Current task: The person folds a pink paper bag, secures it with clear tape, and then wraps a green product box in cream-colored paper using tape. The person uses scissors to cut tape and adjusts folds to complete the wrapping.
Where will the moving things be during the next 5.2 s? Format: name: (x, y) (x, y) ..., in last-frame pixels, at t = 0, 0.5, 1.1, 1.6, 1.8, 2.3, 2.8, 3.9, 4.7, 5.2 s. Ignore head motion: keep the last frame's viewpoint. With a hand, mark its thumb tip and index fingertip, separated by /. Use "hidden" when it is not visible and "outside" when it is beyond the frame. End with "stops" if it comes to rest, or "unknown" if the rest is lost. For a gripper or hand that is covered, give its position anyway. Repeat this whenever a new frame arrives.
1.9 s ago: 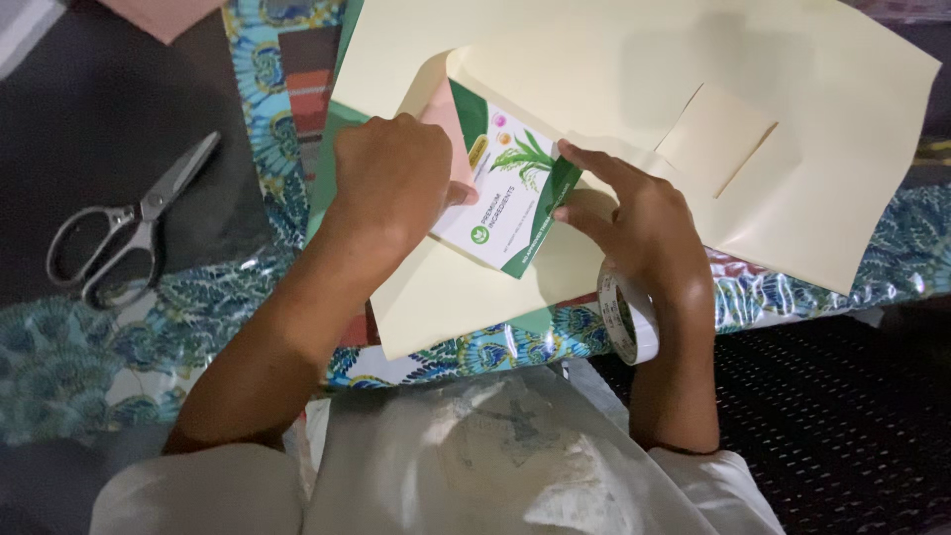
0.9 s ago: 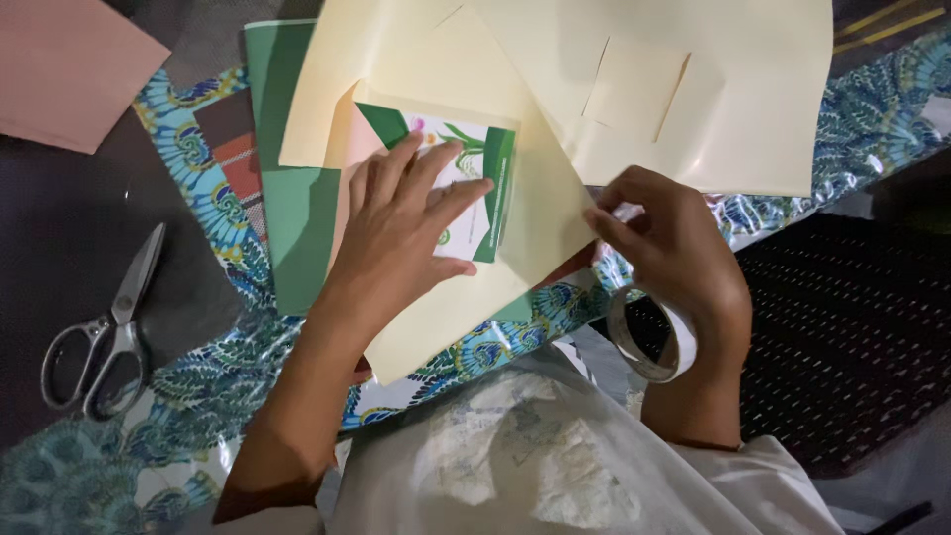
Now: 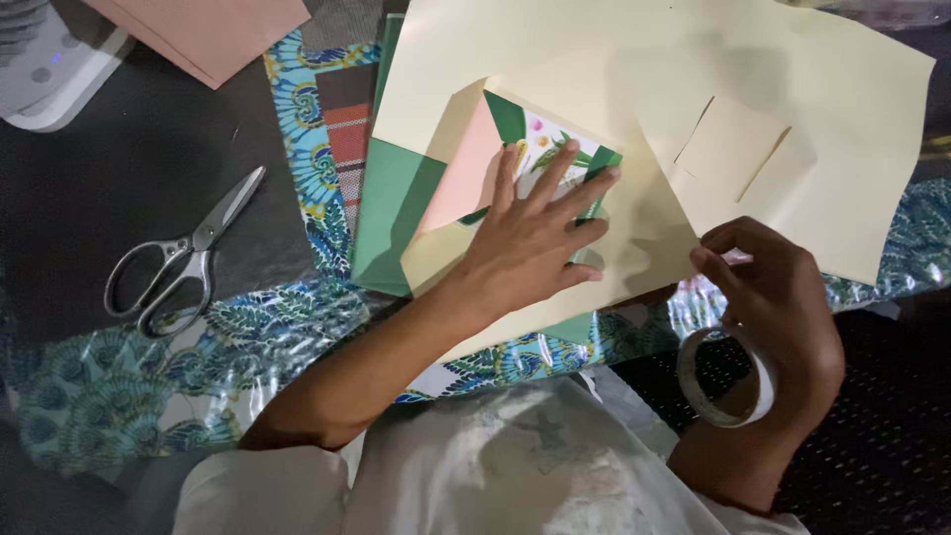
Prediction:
silver metal scissors: (193, 250) (193, 250) (193, 250) (193, 250) (193, 250) (193, 250) (193, 250) (193, 250) (208, 254) (299, 279)
roll of clear tape: (724, 376) (685, 343) (649, 390) (647, 373) (647, 366) (646, 350) (578, 350) (454, 290) (436, 270) (463, 250)
cream and pink wrapping paper: (550, 267) (507, 278) (516, 263) (509, 281) (510, 276) (503, 271) (503, 248) (528, 274) stops
left hand: (593, 285)/(597, 233) (592, 303)/(585, 179) (539, 201)/(510, 203) (572, 213)/(541, 217) (551, 207)/(527, 204) (509, 206)/(493, 190) (554, 277)/(527, 263) (377, 210)/(359, 203) (202, 315)/(153, 239) (293, 322)/(293, 254)
right hand: (694, 256)/(697, 257) (628, 207)/(630, 206) (566, 275)/(584, 260) (564, 281)/(566, 286) (521, 321)/(548, 295) (549, 247)/(513, 191) (564, 207)/(533, 215) (415, 280)/(403, 225) (412, 251)/(375, 200) (448, 241)/(414, 188)

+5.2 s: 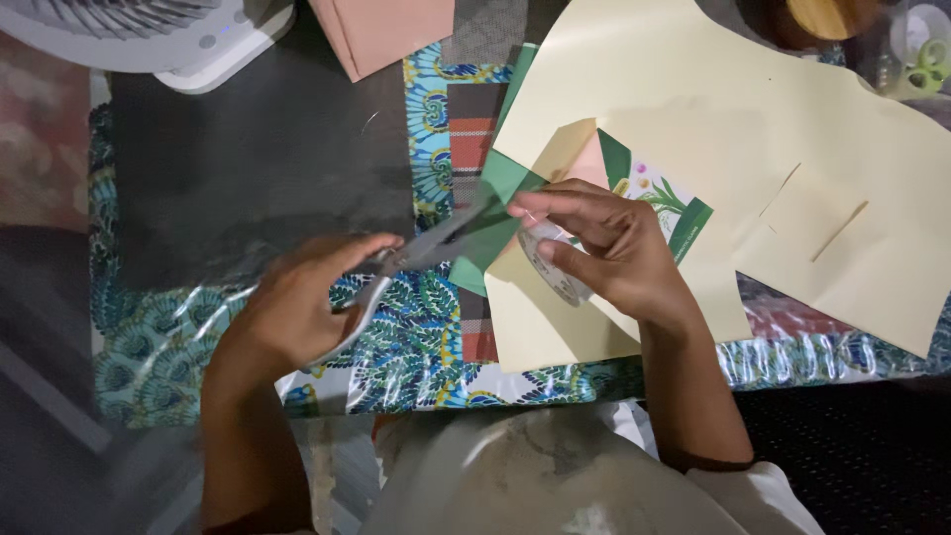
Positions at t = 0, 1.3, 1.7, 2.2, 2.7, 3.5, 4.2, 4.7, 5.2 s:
silver metal scissors: (392, 263) (373, 250) (345, 235) stops
roll of clear tape: (554, 263) (570, 297) (609, 339) (669, 405) (772, 422) (702, 344) (677, 352) (650, 355) hidden
small piece of clear tape: hidden (539, 193) (560, 235) (633, 316) hidden hidden (680, 141) (662, 146) (674, 148)
left hand: (377, 301)/(390, 240) (338, 290)/(359, 240) (371, 229)/(359, 180) (629, 321)/(619, 309) (643, 242)/(678, 165) (634, 298)/(662, 141) (643, 288)/(664, 143) (625, 246)/(642, 146) (632, 236)/(656, 149)
right hand: (540, 252)/(524, 199) (551, 263)/(542, 197) (585, 304)/(594, 223) (633, 379)/(637, 329) (749, 327)/(752, 310) (658, 242)/(656, 250) (697, 217)/(703, 207) (635, 301)/(667, 292) (617, 315)/(642, 301)

